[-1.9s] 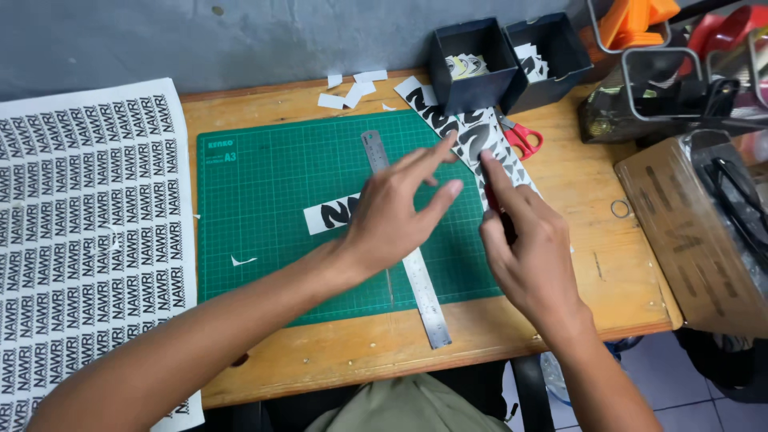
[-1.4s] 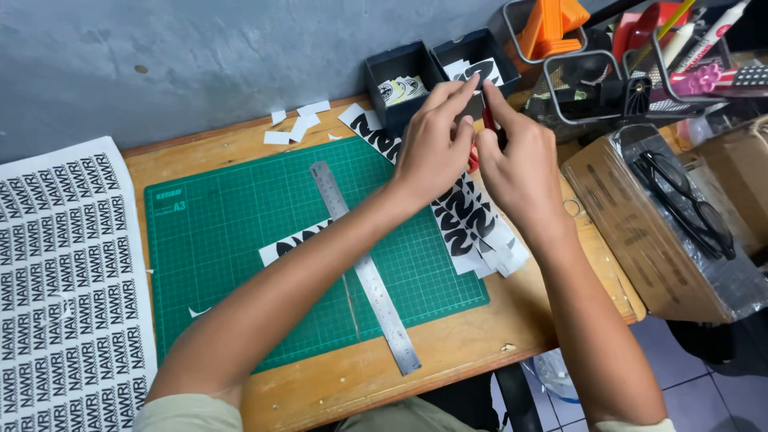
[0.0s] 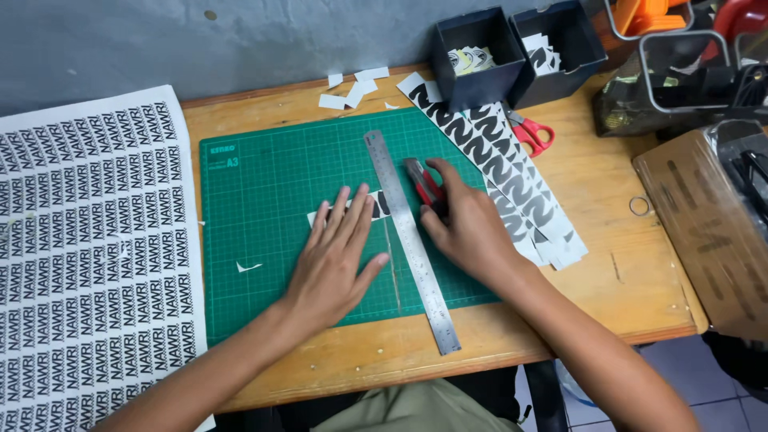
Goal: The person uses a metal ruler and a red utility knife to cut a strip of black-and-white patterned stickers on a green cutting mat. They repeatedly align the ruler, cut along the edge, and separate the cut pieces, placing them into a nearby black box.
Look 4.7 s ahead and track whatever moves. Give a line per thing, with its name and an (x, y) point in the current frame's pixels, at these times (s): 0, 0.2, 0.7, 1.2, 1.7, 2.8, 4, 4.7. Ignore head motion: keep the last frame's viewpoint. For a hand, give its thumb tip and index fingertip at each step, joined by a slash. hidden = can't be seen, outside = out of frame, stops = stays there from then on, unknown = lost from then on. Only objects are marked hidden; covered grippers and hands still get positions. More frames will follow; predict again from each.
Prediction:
red utility knife: (426, 187) (433, 189) (432, 194) (424, 195) (425, 188) (430, 183) (431, 184) (440, 174)
short black-and-white sticker strip: (358, 211) (363, 207) (373, 204) stops
left hand: (389, 254)/(376, 202) (399, 258)/(380, 200) (413, 255)/(390, 201) (415, 260)/(398, 204) (418, 260)/(397, 202) (419, 262)/(399, 202) stops
right hand: (427, 213)/(429, 162) (433, 213)/(434, 166) (424, 219)/(426, 172) (408, 222)/(420, 171) (413, 211)/(419, 162) (413, 203)/(422, 157) (415, 203)/(426, 159) (433, 194)/(442, 153)

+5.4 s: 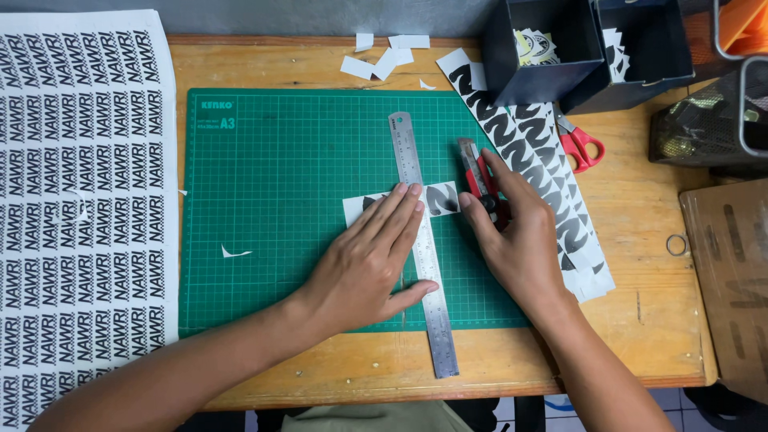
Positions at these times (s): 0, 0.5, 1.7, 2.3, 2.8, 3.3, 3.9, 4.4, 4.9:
red utility knife: (480, 178) (484, 177) (440, 219) (448, 258) (496, 292) (476, 266) (538, 234) (658, 125) (664, 109)
short black-and-white sticker strip: (401, 204) (401, 205) (397, 204) (379, 211) stops
square black-and-white sticker piece: hidden hidden hidden (451, 225) (451, 225) (455, 216) (542, 176) (688, 62) (676, 68)
left hand: (440, 284)/(423, 208) (438, 283)/(423, 210) (423, 290)/(414, 227) (433, 283)/(420, 215) (437, 284)/(442, 219) (433, 281)/(443, 222) (475, 266)/(510, 191) (585, 170)/(633, 88) (588, 150)/(631, 70)
right hand: (465, 196)/(486, 153) (471, 204)/(488, 153) (445, 262)/(435, 195) (441, 289)/(444, 233) (494, 314)/(499, 259) (483, 278)/(470, 226) (544, 248)/(533, 187) (656, 143)/(659, 79) (666, 136)/(672, 67)

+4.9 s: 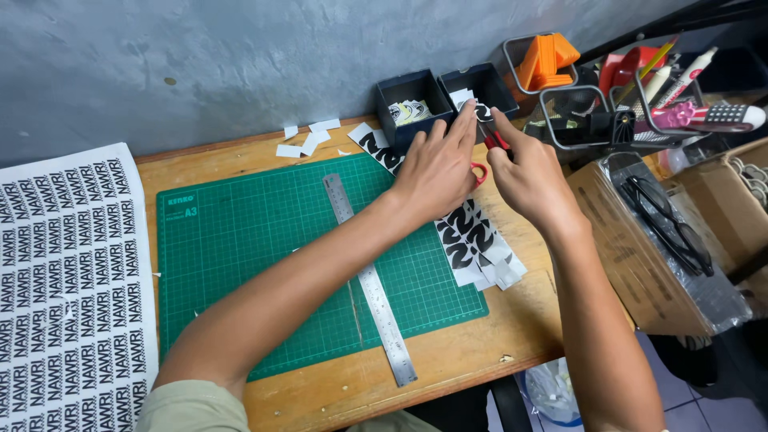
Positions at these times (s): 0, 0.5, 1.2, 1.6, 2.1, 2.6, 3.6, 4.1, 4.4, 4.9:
red utility knife: (493, 137) (466, 178) (385, 242) (395, 231) (383, 236) (380, 234) (380, 237) (376, 239) stops
short black-and-white sticker strip: (320, 252) (320, 252) (336, 245) (348, 239) stops
left hand: (467, 175)/(473, 117) (433, 210)/(436, 155) (375, 288)/(351, 233) (379, 289)/(359, 237) (366, 291)/(349, 246) (366, 292)/(349, 248) (371, 295)/(346, 254) (373, 291)/(348, 250) stops
right hand: (497, 153)/(491, 111) (467, 198)/(466, 152) (382, 272)/(384, 221) (387, 253)/(393, 208) (378, 254)/(376, 207) (380, 256)/(387, 189) (374, 256)/(377, 201) (375, 260)/(376, 204) stops

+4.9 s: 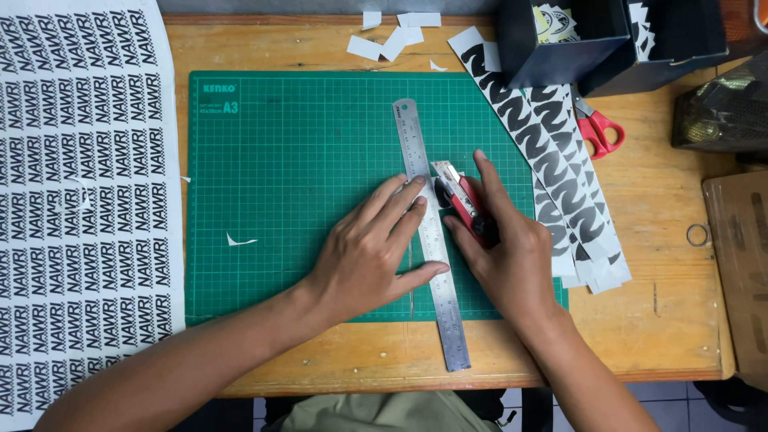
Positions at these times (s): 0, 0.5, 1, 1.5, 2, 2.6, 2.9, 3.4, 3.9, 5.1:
red utility knife: (461, 199) (462, 200) (486, 186) (490, 186) (487, 187) (486, 187) (485, 187) (486, 189) (480, 185) (479, 186)
right hand: (451, 225)/(478, 154) (449, 224)/(477, 155) (469, 213)/(499, 158) (477, 207)/(499, 156) (477, 208)/(497, 160) (477, 209)/(493, 162) (476, 209)/(493, 162) (476, 209)/(495, 161) (464, 205)/(486, 156) (464, 207)/(486, 159)

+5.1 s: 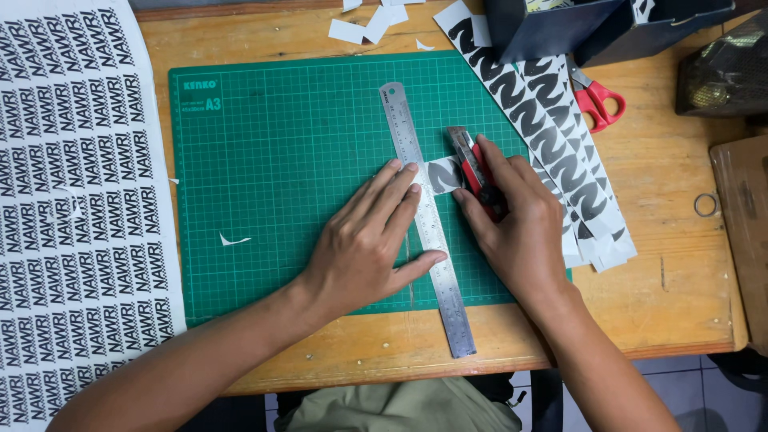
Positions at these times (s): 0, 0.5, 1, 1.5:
red utility knife: (473, 168) (457, 198) (438, 188) (442, 212)
short black-and-white sticker strip: (427, 179) (419, 180) (416, 182) (396, 185)
right hand: (459, 191)/(479, 139) (458, 226)/(461, 165) (465, 231)/(440, 167) (457, 258)/(449, 200)

